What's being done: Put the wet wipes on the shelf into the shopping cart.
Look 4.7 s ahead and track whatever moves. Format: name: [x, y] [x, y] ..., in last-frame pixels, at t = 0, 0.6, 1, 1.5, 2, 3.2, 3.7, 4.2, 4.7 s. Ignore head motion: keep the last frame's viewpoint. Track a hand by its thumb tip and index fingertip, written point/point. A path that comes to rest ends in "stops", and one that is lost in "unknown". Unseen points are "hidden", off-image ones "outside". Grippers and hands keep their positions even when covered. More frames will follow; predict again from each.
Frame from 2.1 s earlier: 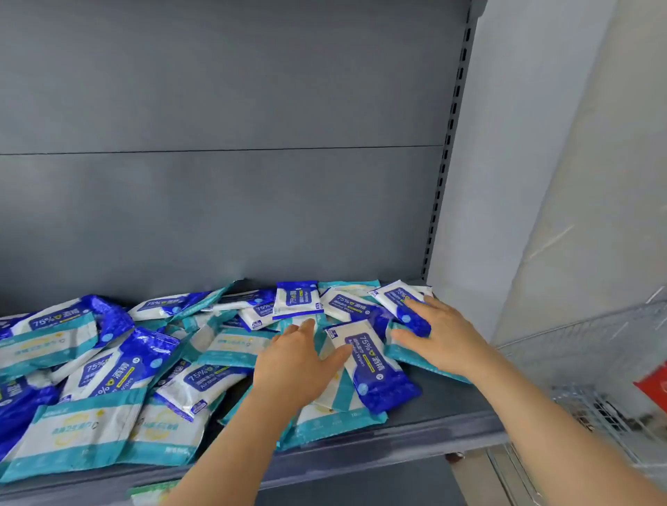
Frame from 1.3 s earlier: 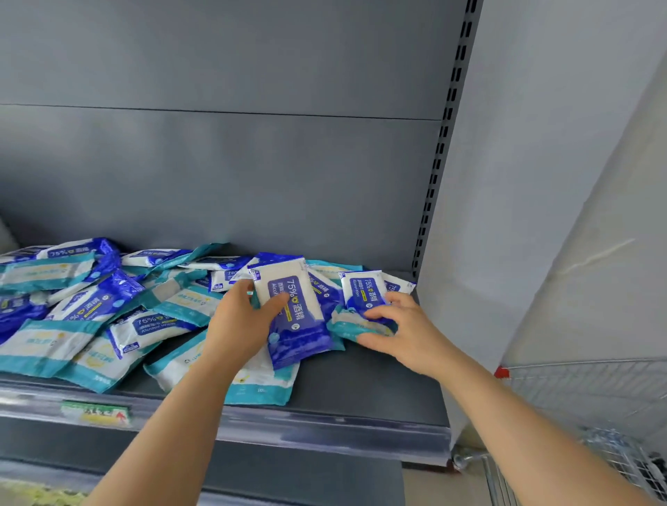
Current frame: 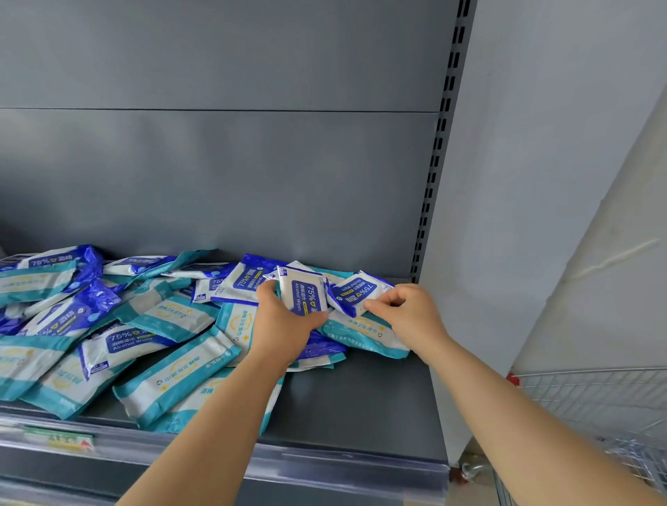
bunch of blue and teal wet wipe packs: [336, 310] [344, 313] [357, 313] [398, 314] [628, 343] [548, 476] [548, 482] stops
left hand: [327, 312]/[284, 281] [341, 321]/[285, 273] [345, 311]/[308, 268] [382, 315]/[363, 295] [606, 341]/[571, 317] [534, 467]/[515, 458] [587, 408]/[574, 402] [568, 374]/[529, 353] [266, 360]/[241, 331]
right hand: [364, 302]/[376, 307] [369, 296]/[384, 282] [387, 305]/[410, 303] [428, 303]/[453, 297] [658, 339]/outside [573, 481]/[573, 476] [610, 414]/[592, 395] [589, 362]/[562, 338] [328, 336]/[321, 301]

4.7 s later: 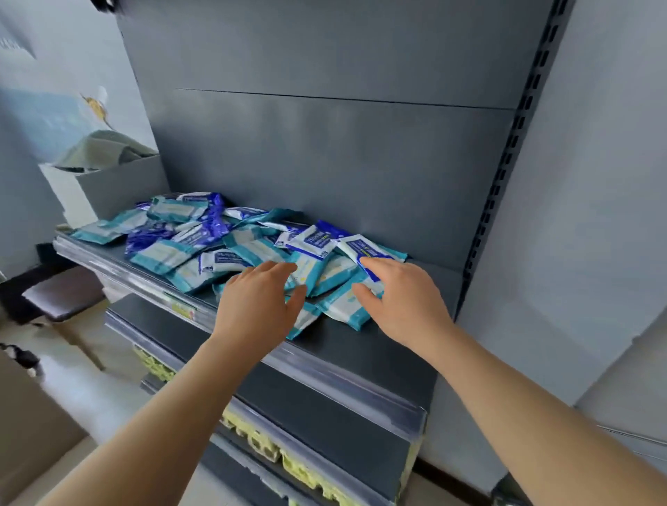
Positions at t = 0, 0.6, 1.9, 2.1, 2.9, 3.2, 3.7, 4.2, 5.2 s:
stack of blue and teal wet wipe packs: [344, 256] [341, 260] [355, 280] [359, 275] [383, 258] [463, 278] outside outside outside
left hand: [306, 283]/[296, 262] [306, 246]/[296, 249] [324, 281]/[325, 269] [334, 262]/[327, 249] [362, 243]/[360, 221] [446, 262]/[438, 232] outside outside/[643, 462] [623, 483]/[610, 473]
right hand: [355, 280]/[359, 256] [352, 254]/[368, 245] [364, 271]/[385, 281] [367, 270]/[390, 280] [376, 250]/[401, 252] [467, 266]/[494, 264] outside outside outside/[660, 503]

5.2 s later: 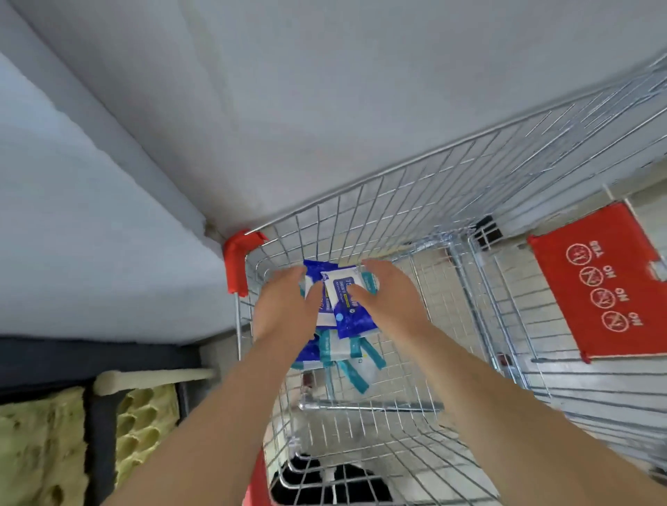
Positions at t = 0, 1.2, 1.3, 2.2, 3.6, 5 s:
stack of blue and teal wet wipe packs: [341, 305] hidden hidden hidden hidden [333, 293]

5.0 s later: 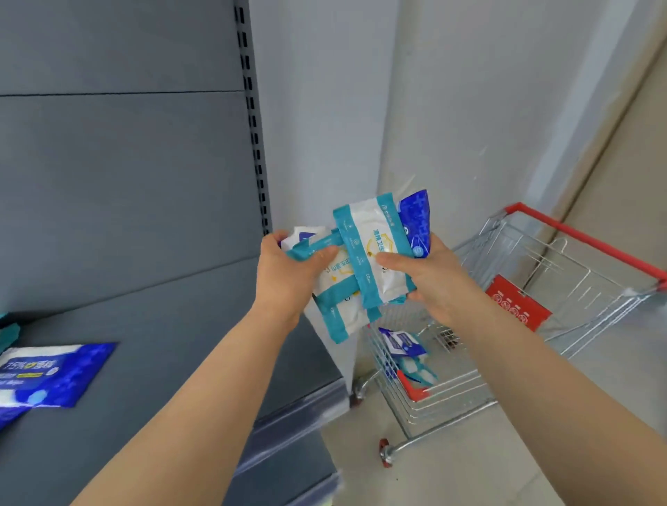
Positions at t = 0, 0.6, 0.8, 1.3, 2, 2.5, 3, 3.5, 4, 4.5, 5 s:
bunch of mostly teal wet wipe packs: [360, 261] [468, 250] [456, 256] [421, 321] [428, 379] stops
bunch of blue, white and teal wet wipe packs: hidden hidden hidden hidden hidden hidden hidden [108, 377] outside outside outside
left hand: [332, 247]/[298, 233] [450, 236]/[432, 235] [444, 247]/[430, 249] [415, 313]/[398, 317] [423, 380]/[394, 374] [414, 344]/[405, 347] [395, 256]/[379, 255] [190, 365]/[141, 354] outside outside outside
right hand: [375, 257]/[388, 235] [490, 256]/[493, 246] [471, 253]/[471, 246] [435, 315]/[429, 312] [435, 368]/[431, 367] [431, 337]/[428, 331] [407, 248]/[390, 236] [222, 318]/[180, 291] [20, 388]/[47, 364] [19, 346]/[47, 323] outside

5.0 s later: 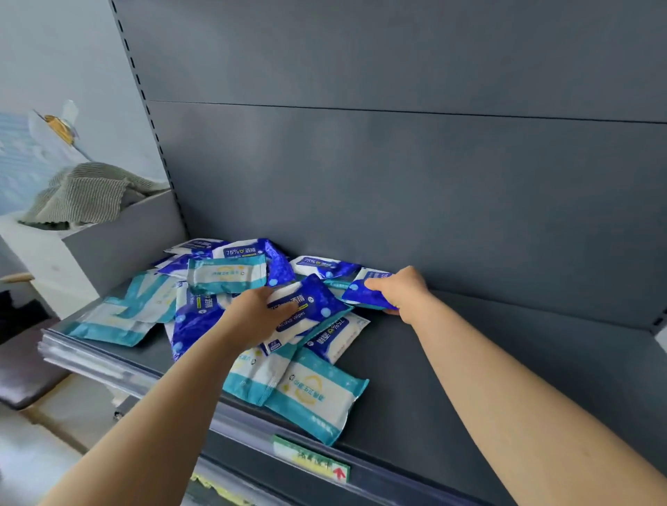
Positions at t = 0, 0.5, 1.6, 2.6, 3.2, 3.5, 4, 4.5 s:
bunch of blue, white and teal wet wipe packs: [328, 303] [327, 318] [304, 343] [490, 301] outside outside outside outside
left hand: [298, 302]/[280, 310] [255, 334]/[237, 335] [265, 319]/[237, 314] [446, 269]/[427, 261] outside outside outside outside
right hand: [361, 283]/[383, 281] [386, 302]/[410, 293] [353, 339]/[364, 332] [509, 313]/[515, 295] outside outside outside outside

